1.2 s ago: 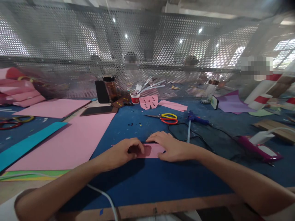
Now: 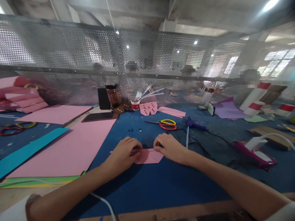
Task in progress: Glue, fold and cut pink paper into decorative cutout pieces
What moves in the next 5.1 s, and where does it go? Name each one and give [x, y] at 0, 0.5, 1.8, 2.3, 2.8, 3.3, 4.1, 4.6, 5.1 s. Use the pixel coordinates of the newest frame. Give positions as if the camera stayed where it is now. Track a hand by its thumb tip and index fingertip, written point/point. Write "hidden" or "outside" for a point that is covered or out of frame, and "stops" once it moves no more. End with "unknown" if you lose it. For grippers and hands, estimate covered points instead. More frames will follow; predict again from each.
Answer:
folded pink paper: [148, 155] [147, 153] [139, 136] [132, 126] [127, 120] [130, 122] [134, 126] stops
red and yellow scissors: [163, 124] [163, 124] [164, 124] [174, 119] [162, 138] [162, 143] [161, 144] stops
left hand: [139, 152]/[141, 151] [137, 148]/[141, 149] [129, 135]/[133, 135] [123, 128]/[125, 128] [119, 123]/[120, 125] [123, 125]/[124, 128] [127, 129]/[130, 128] stops
right hand: [156, 147]/[156, 149] [154, 142]/[152, 144] [170, 126]/[166, 122] [167, 124]/[171, 127] [155, 144]/[165, 146] [154, 148]/[164, 149] [153, 149]/[164, 150] stops

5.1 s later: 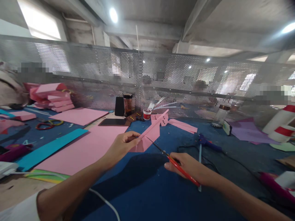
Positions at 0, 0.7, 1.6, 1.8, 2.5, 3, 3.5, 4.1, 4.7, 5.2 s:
folded pink paper: [147, 137] [147, 137] [147, 137] [147, 137] [147, 137] [147, 137] [147, 137] [146, 135] [151, 146] [155, 155]
red and yellow scissors: [172, 161] [172, 161] [172, 161] [172, 161] [172, 161] [172, 161] [171, 160] [185, 157] [171, 140] [170, 138]
left hand: [142, 139]/[143, 139] [142, 139]/[143, 138] [141, 139]/[142, 139] [141, 139]/[142, 139] [141, 139]/[142, 139] [141, 139]/[142, 139] [141, 139]/[142, 139] [140, 137]/[141, 137] [145, 146]/[146, 147] [149, 153]/[149, 152]
right hand: [165, 166]/[176, 168] [165, 166]/[176, 168] [165, 166]/[177, 168] [165, 165]/[177, 168] [166, 165]/[178, 168] [166, 165]/[177, 169] [166, 166]/[177, 168] [180, 165]/[189, 163] [171, 142]/[172, 139] [172, 157]/[173, 156]

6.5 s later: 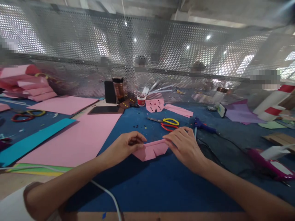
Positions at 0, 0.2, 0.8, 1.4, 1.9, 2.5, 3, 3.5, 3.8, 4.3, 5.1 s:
folded pink paper: [152, 150] [152, 151] [152, 153] [155, 154] [157, 155] [158, 154] [158, 154] [159, 154] [159, 154] [161, 156] [163, 158]
left hand: [146, 145]/[145, 143] [144, 146]/[146, 143] [144, 147]/[145, 148] [142, 147]/[149, 149] [149, 155]/[152, 156] [154, 160]/[154, 159] [154, 160]/[152, 161] [152, 156]/[151, 160] [152, 156]/[151, 159] [153, 157]/[154, 158] [152, 161]/[154, 159]
right hand: [168, 141]/[164, 139] [168, 142]/[164, 140] [169, 143]/[165, 144] [169, 145]/[170, 150] [166, 147]/[167, 150] [165, 149]/[166, 149] [166, 148]/[166, 150] [164, 151]/[163, 150] [164, 150]/[162, 147] [166, 151]/[165, 152] [166, 151]/[166, 152]

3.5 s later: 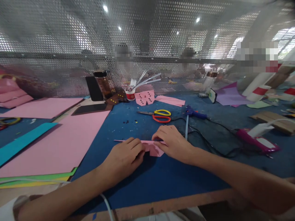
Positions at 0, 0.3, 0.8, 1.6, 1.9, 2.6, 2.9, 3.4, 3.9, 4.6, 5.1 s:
folded pink paper: [151, 147] [151, 147] [152, 148] [154, 150] [155, 149] [154, 153] stops
right hand: [156, 143]/[155, 142] [155, 142]/[153, 139] [157, 143]/[157, 144] [157, 143]/[158, 144] [157, 143]/[158, 143] [160, 146]/[157, 145] [155, 146]/[152, 146] [154, 146]/[151, 146] [154, 146]/[151, 146] [153, 147]/[150, 146] [152, 148]/[150, 147]

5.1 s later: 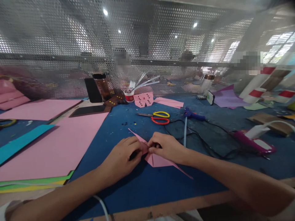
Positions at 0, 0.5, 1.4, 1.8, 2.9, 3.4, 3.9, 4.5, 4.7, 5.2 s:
left hand: [141, 151]/[145, 153] [141, 152]/[145, 153] [143, 151]/[144, 154] [141, 153]/[141, 155] [141, 152]/[139, 155] [143, 154]/[146, 155] [138, 155]/[146, 156] [137, 156]/[145, 156] [135, 157]/[144, 157] [132, 159]/[144, 157]

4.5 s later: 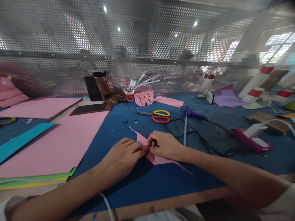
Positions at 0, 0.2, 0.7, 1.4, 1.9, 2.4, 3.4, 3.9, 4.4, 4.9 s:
left hand: [139, 153]/[146, 154] [137, 154]/[145, 155] [134, 156]/[145, 154] [135, 159]/[145, 156] [133, 157]/[147, 155] [134, 156]/[146, 157] [131, 148]/[137, 153] [127, 143]/[134, 145] [130, 143]/[139, 140] [132, 139]/[139, 132]
right hand: [153, 149]/[149, 147] [153, 148]/[150, 147] [154, 147]/[150, 147] [149, 150]/[150, 146] [153, 149]/[150, 146] [154, 147]/[150, 146] [153, 145]/[155, 143] stops

